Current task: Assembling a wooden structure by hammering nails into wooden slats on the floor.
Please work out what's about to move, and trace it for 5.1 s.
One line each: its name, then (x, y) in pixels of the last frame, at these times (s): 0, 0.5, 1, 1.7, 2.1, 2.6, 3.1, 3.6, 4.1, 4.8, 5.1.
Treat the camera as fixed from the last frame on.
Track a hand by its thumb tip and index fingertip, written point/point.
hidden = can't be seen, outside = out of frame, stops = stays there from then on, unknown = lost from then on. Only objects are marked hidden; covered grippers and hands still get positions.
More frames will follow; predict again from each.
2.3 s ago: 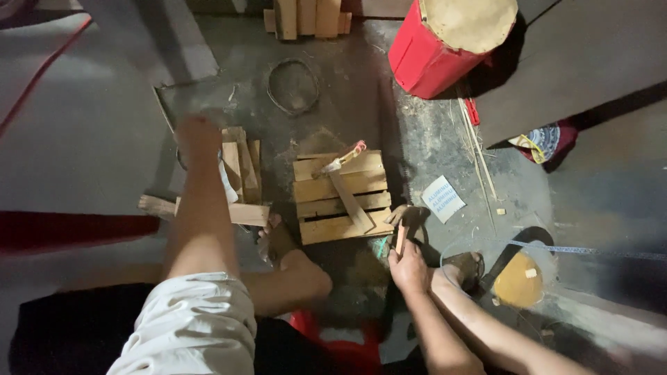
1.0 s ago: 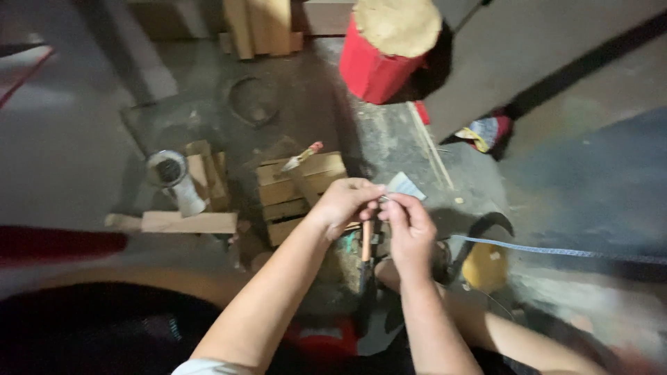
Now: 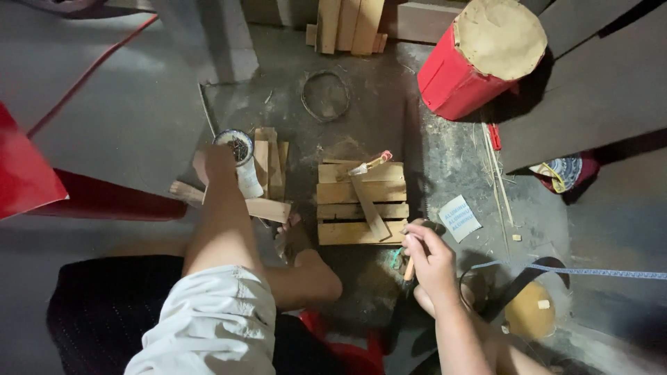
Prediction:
wooden slat with attached red-yellow hoop: (366, 195) (366, 195) (366, 195) (366, 195) (368, 200) (367, 200) (370, 198) (375, 190) (377, 186) (361, 189) (362, 190)
small metal nail: (403, 231) (402, 230) (403, 237) (405, 229) hidden hidden hidden (409, 207) (411, 208) (414, 207) (412, 198)
left hand: (221, 151)/(222, 161) (220, 152)/(224, 161) (237, 103)/(240, 105) (403, 226)/(399, 222) (371, 225)/(368, 226) (374, 238)/(374, 241) (376, 231)/(374, 234) (385, 218)/(382, 224) (392, 214)/(388, 218) (381, 198)/(383, 190) (382, 203)/(376, 192)
right hand: (409, 237)/(405, 228) (406, 240)/(401, 232) (403, 244)/(402, 234) (412, 236)/(413, 230) (402, 236)/(401, 235) (387, 236)/(389, 234) (390, 229)/(391, 228) (413, 212)/(414, 209) (415, 212)/(416, 210) (420, 209)/(421, 206) (416, 199)/(417, 196)

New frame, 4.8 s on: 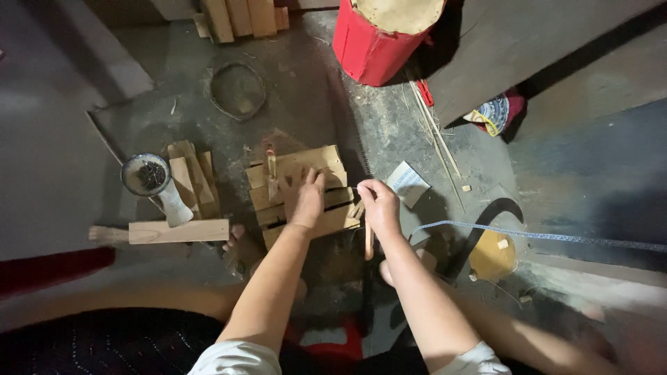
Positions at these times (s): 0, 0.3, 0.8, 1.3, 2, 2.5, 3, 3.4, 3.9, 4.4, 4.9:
claw hammer: (369, 245) (369, 245) (369, 245) (369, 245) (369, 245) (369, 245) (371, 235) (387, 227) (370, 206) (370, 208) (377, 209)
small metal nail: (353, 187) (349, 178) (343, 174) (343, 174) (341, 175) (337, 178) hidden hidden hidden hidden hidden
left hand: (322, 184)/(323, 175) (324, 190)/(315, 180) (322, 198)/(317, 182) (333, 194)/(325, 180) (341, 186)/(338, 179) (343, 180)/(340, 179) (345, 181)/(336, 179) (346, 179)/(337, 178) (347, 179)/(339, 182) (346, 182)/(336, 180) (322, 197)/(315, 179)
right hand: (360, 188)/(360, 185) (354, 178)/(354, 175) (345, 176)/(345, 173) (346, 175)/(346, 173) (343, 177)/(344, 174) (349, 178)/(354, 175) (362, 246)/(379, 228) (384, 239)/(386, 234) (363, 212)/(370, 214) (364, 214)/(372, 215) (369, 213)/(376, 217)

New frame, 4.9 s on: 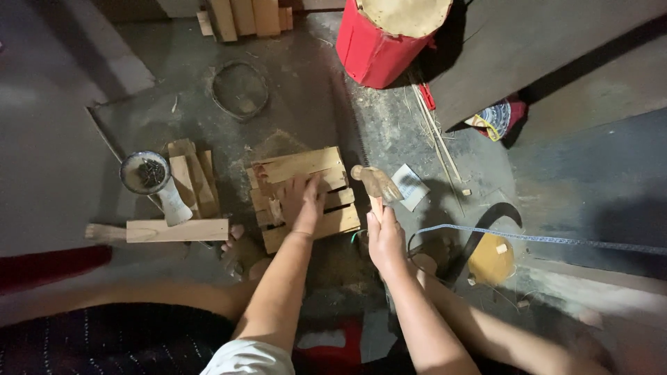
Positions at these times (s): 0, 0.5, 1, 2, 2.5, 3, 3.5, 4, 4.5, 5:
claw hammer: (378, 209) (367, 208) (375, 205) (383, 210) (385, 210) (384, 232) (383, 232) (388, 222) (370, 209) (362, 215)
wooden slat with attached red-yellow hoop: (290, 189) (290, 189) (289, 189) (290, 190) (291, 189) (317, 192) (334, 192) (287, 189) stops
left hand: (323, 197)/(317, 178) (322, 194)/(316, 180) (322, 195)/(317, 180) (321, 196)/(316, 182) (322, 193)/(313, 187) (352, 186)/(343, 173) (349, 174)/(354, 173) (320, 185)/(307, 177) (318, 195)/(315, 180) (317, 195)/(315, 181)
right hand: (371, 213)/(377, 217) (362, 216)/(367, 207) (369, 213)/(374, 209) (371, 215)/(375, 208) (373, 213)/(382, 215) (379, 240)/(384, 239) (378, 237)/(378, 239) (383, 224)/(380, 232) (361, 212)/(364, 204) (357, 218)/(365, 216)

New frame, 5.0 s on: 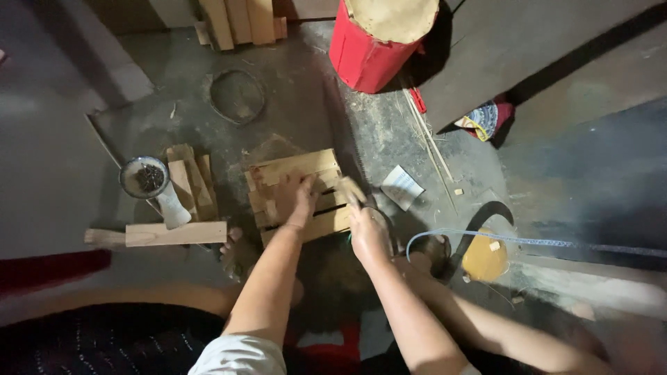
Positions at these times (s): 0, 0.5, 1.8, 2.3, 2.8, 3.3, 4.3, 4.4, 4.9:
claw hammer: (357, 211) (380, 203) (362, 207) (367, 201) (382, 226) (378, 230) (372, 196) (366, 194) (357, 198)
wooden slat with attached red-yellow hoop: (287, 190) (287, 187) (288, 189) (288, 188) (291, 180) (344, 186) (285, 186) stops
left hand: (314, 195)/(312, 181) (314, 194)/(312, 178) (314, 193)/(312, 177) (315, 195)/(310, 181) (319, 166)/(311, 156) (344, 161)/(354, 165) (314, 189)/(307, 177) stops
right hand: (354, 215)/(361, 213) (369, 209)/(374, 204) (356, 211)/(359, 198) (356, 206)/(364, 205) (376, 234)/(384, 233) (370, 235)/(380, 235) (364, 204)/(366, 204) (361, 203)/(359, 205) (348, 210)/(350, 201)

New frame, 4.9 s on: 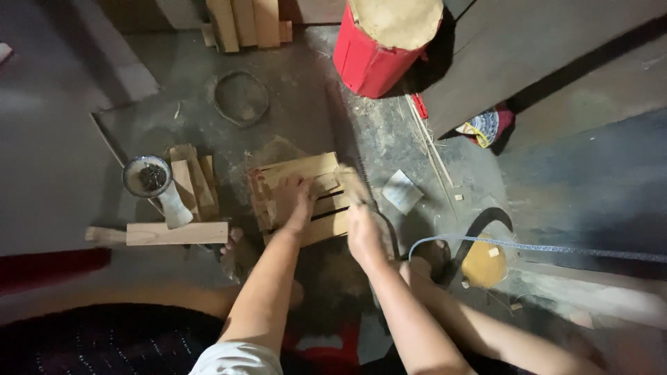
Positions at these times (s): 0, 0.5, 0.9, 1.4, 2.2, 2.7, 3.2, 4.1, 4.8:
claw hammer: (360, 205) (384, 224) (377, 230) stops
wooden slat with attached red-yellow hoop: (288, 190) (290, 192) (291, 193) (337, 187) (322, 184) (340, 216) (346, 215) (331, 233) (331, 218)
purple-white wrapped hoop: (241, 98) (241, 98) (241, 98) (241, 98) (241, 98) (241, 98) (241, 98) (283, 111) (327, 171)
small metal nail: hidden hidden hidden (355, 133) (334, 141) (366, 168) hidden hidden hidden
left hand: (314, 194)/(310, 184) (304, 195)/(303, 190) (308, 183)/(302, 189) (355, 172)/(352, 168) (338, 183)/(329, 168) (335, 180)/(328, 173) (235, 117)/(238, 125) (277, 129)/(276, 133) (313, 173)/(306, 164)
right hand: (350, 217)/(353, 208) (380, 232)/(385, 232) (355, 235)/(370, 213) (331, 249)/(340, 218) (347, 238)/(349, 223) (341, 215)/(343, 210) (346, 208)/(344, 196) (335, 230)/(331, 216) (334, 218)/(331, 212)

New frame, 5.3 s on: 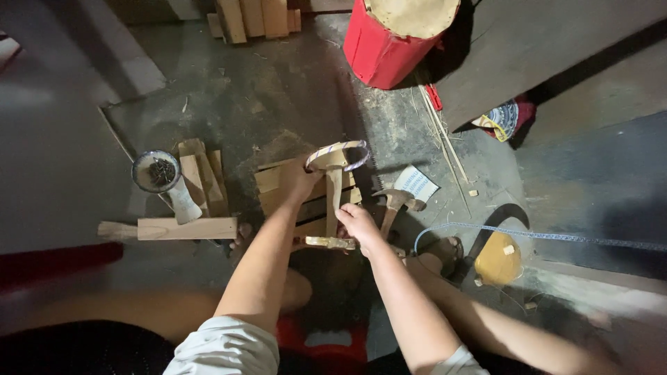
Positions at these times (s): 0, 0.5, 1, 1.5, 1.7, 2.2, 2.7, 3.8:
wooden slat with attached red-yellow hoop: (332, 216) (329, 217) (320, 212) (311, 208) (313, 208) (309, 206) (297, 196) (298, 191)
purple-white wrapped hoop: (338, 157) (336, 160) (342, 165) (338, 166) (343, 170) (356, 172) (358, 185) (360, 181)
left hand: (317, 167)/(313, 155) (321, 172)/(313, 163) (254, 206)/(250, 215) (282, 225)/(281, 235) (282, 222)/(286, 237) (270, 220)/(271, 231) (263, 177)/(255, 178) (319, 196)/(323, 181)
right hand: (338, 210)/(337, 213) (336, 213)/(335, 213) (323, 212)/(322, 214) (314, 210)/(313, 212) (332, 208)/(332, 208) (358, 189)/(363, 198) (365, 200)/(362, 210) (367, 199)/(359, 208)

